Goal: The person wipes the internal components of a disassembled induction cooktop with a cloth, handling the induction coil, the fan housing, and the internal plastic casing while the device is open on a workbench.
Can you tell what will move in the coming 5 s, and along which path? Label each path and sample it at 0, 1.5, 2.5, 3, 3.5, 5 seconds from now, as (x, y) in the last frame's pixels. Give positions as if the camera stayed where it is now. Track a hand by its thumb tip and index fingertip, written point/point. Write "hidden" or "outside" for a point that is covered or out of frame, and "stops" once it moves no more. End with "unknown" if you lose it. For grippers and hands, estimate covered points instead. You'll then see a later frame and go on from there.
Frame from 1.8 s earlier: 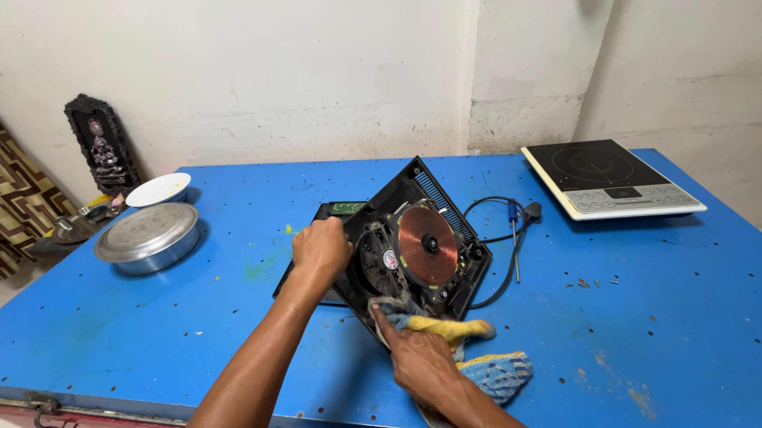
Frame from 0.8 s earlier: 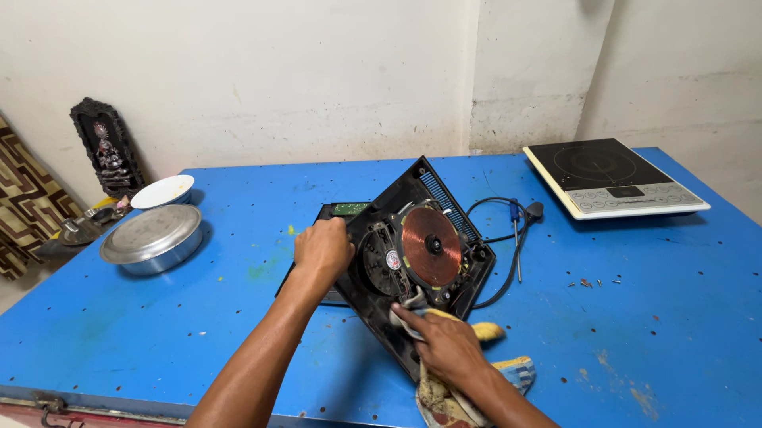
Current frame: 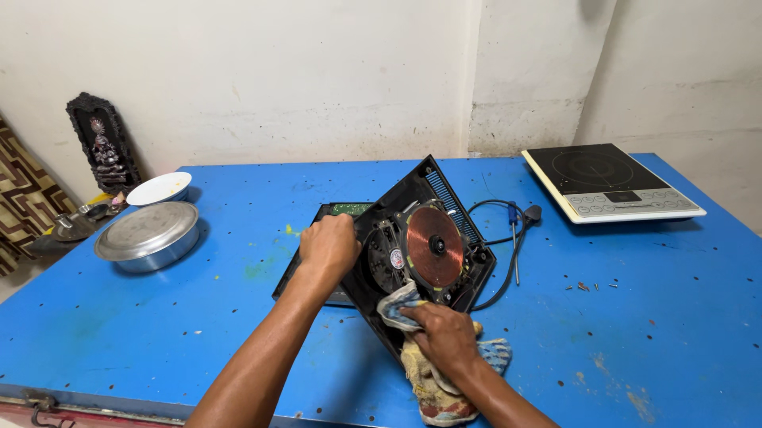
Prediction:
black cooktop base with copper coil and fan: (416, 260) (420, 255) (424, 263) (427, 263) (429, 263) (432, 259)
yellow and blue striped cloth: (438, 354) (444, 317) (440, 329) (440, 348) (441, 340) (452, 295)
left hand: (352, 245)/(344, 237) (356, 242)/(350, 235) (355, 255)/(347, 251) (355, 256)/(348, 250) (360, 255)/(351, 252) (366, 219)/(369, 212)
right hand: (409, 330)/(399, 308) (379, 304)/(386, 293) (436, 273)/(424, 262) (416, 322)/(405, 298) (405, 298)/(397, 270) (470, 250)/(466, 240)

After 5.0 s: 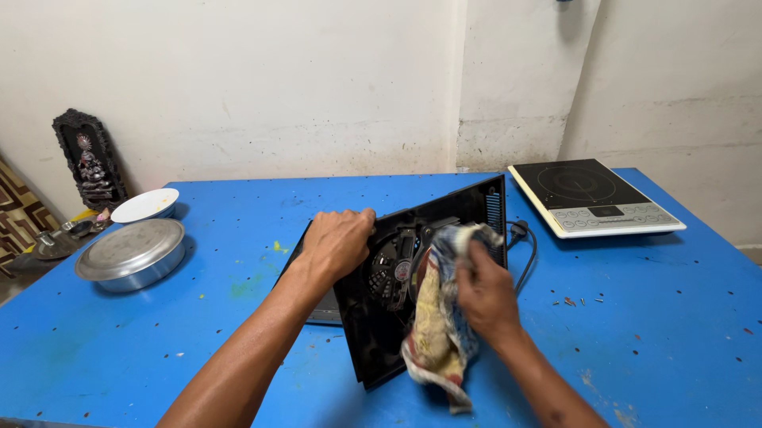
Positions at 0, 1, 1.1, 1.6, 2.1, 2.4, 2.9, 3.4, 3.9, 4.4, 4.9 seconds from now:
yellow and blue striped cloth: (444, 311) (435, 333) (426, 326) (434, 317) (424, 308) (427, 307) (431, 310) (469, 305) (466, 306) (476, 305) (430, 306)
left hand: (357, 235)/(360, 228) (361, 234)/(359, 229) (363, 235)/(358, 232) (358, 238)/(359, 230) (363, 239)/(364, 230) (361, 242)/(365, 233) (367, 242)/(370, 233) (364, 238)/(370, 227) (365, 243)/(371, 231) (370, 236)/(370, 228) (378, 219)/(376, 222)
right hand: (462, 267)/(458, 256) (429, 337)/(420, 318) (436, 316)/(427, 291) (430, 297)/(421, 268) (417, 273)/(409, 250) (443, 268)/(432, 240) (449, 272)/(432, 238) (483, 256)/(467, 225) (465, 253)/(458, 221) (510, 238)/(507, 214) (397, 262)/(397, 240)

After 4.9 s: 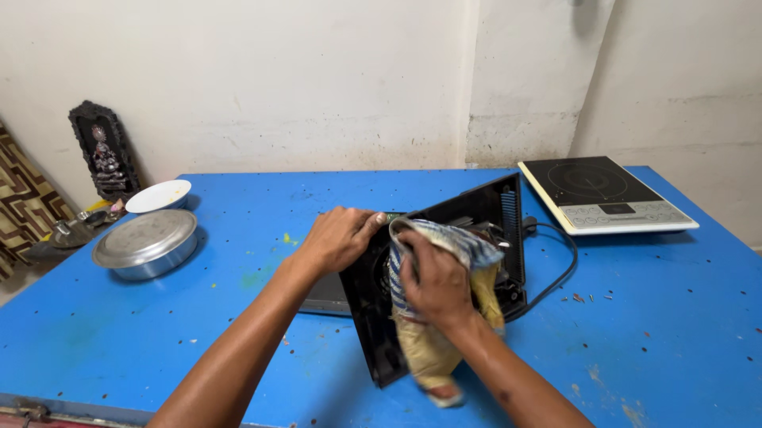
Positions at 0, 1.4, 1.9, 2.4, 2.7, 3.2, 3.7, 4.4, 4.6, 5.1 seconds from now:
black cooktop base with copper coil and fan: (436, 273) (447, 273) (463, 271) (467, 271) stops
yellow and blue striped cloth: (438, 302) (422, 341) (430, 343) (427, 347) (432, 358) (396, 340) stops
left hand: (386, 215)/(384, 219) (390, 230)/(391, 220) (409, 227)/(410, 218) (412, 228)/(415, 217) (413, 228)/(413, 219) (417, 231)/(418, 221) stops
right hand: (405, 259)/(405, 236) (404, 304)/(404, 283) (392, 330)/(396, 286) (396, 325)/(402, 289) (396, 342)/(403, 294) (380, 323)/(393, 270) (387, 322)/(396, 268) (388, 319)/(399, 264) (388, 328)/(397, 272) (395, 314)/(404, 261)

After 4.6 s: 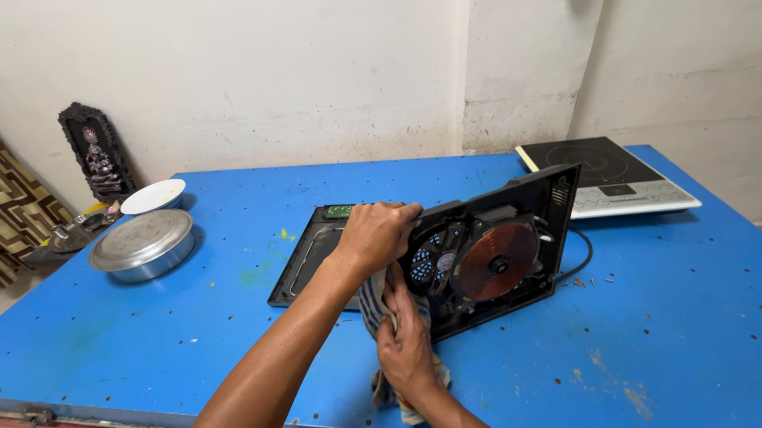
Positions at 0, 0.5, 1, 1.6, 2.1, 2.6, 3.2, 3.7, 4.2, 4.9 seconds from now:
yellow and blue striped cloth: (396, 338) (393, 333) (400, 354) (402, 357) (403, 360) (422, 369) (409, 367) (413, 377) (406, 359) (415, 367)
left hand: (414, 221)/(418, 211) (411, 223)/(417, 212) (415, 223)/(419, 214) (412, 223)/(417, 216) (412, 221)/(416, 215) (409, 228)/(404, 205) (404, 224)/(402, 213) (397, 223)/(397, 211) stops
right hand: (386, 322)/(394, 265) (393, 307)/(401, 253) (409, 337)/(406, 289) (395, 315)/(401, 283) (400, 341)/(394, 318) (439, 338)/(435, 329) (393, 332)/(402, 309) (406, 348)/(401, 335) (405, 324)/(403, 314) (405, 333)/(402, 326)

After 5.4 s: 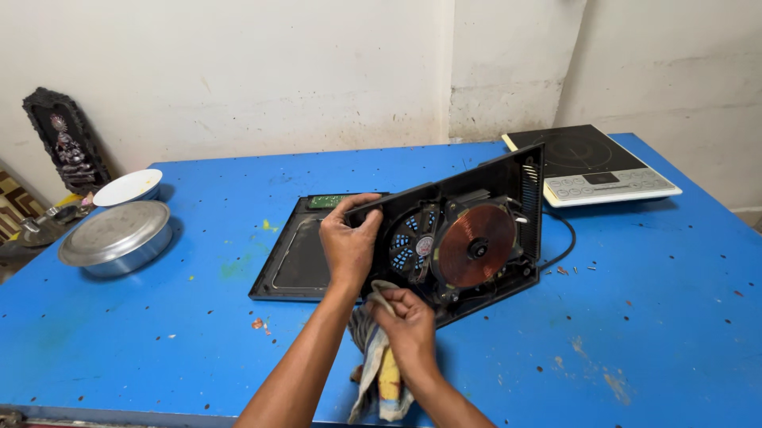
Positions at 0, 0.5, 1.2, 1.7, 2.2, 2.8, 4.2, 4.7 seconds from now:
yellow and blue striped cloth: (383, 354) (385, 349) (451, 378) (421, 353) (428, 354) (457, 360) (505, 324) (489, 346)
left hand: (376, 210)/(375, 199) (378, 210)/(376, 198) (379, 208)/(379, 197) (374, 207)/(373, 199) (378, 206)/(377, 197) (373, 206)/(370, 201) (407, 268)/(397, 257) (406, 266)/(397, 255)
right hand: (374, 301)/(376, 291) (378, 304)/(373, 295) (442, 330)/(440, 322) (389, 342)/(387, 316) (401, 348)/(395, 311) (414, 374)/(412, 328) (491, 282)/(497, 276) (434, 358)/(426, 328)

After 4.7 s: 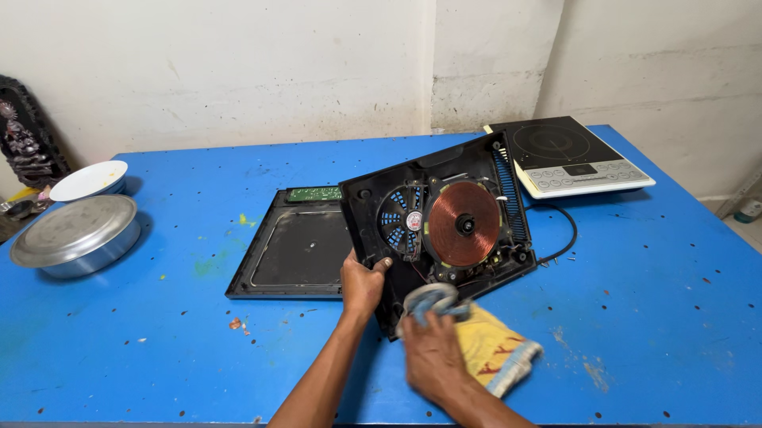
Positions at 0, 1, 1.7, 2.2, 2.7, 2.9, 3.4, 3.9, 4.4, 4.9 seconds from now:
black cooktop base with copper coil and fan: (438, 231) (437, 232) (440, 232) (440, 232) (438, 231) (438, 232) (439, 231) (439, 232) (429, 247) (424, 262)
yellow and blue striped cloth: (473, 339) (461, 359) (479, 357) (489, 355) (489, 360) (508, 355) (482, 362) (458, 375) (497, 339) (548, 329)
left hand: (389, 260)/(380, 250) (387, 261)/(379, 249) (389, 261)/(379, 250) (389, 260)/(378, 247) (387, 261)/(378, 251) (387, 261)/(378, 252) (388, 261)/(378, 252) (388, 262)/(378, 250) (383, 274)/(375, 268) (382, 289)/(376, 302)
right hand: (418, 352)/(409, 322) (400, 346)/(393, 331) (411, 366)/(399, 329) (428, 343)/(422, 337) (430, 343)/(421, 323) (462, 331)/(450, 316) (419, 355)/(400, 343) (392, 350)/(383, 334) (502, 289)/(492, 274) (499, 267)/(501, 262)

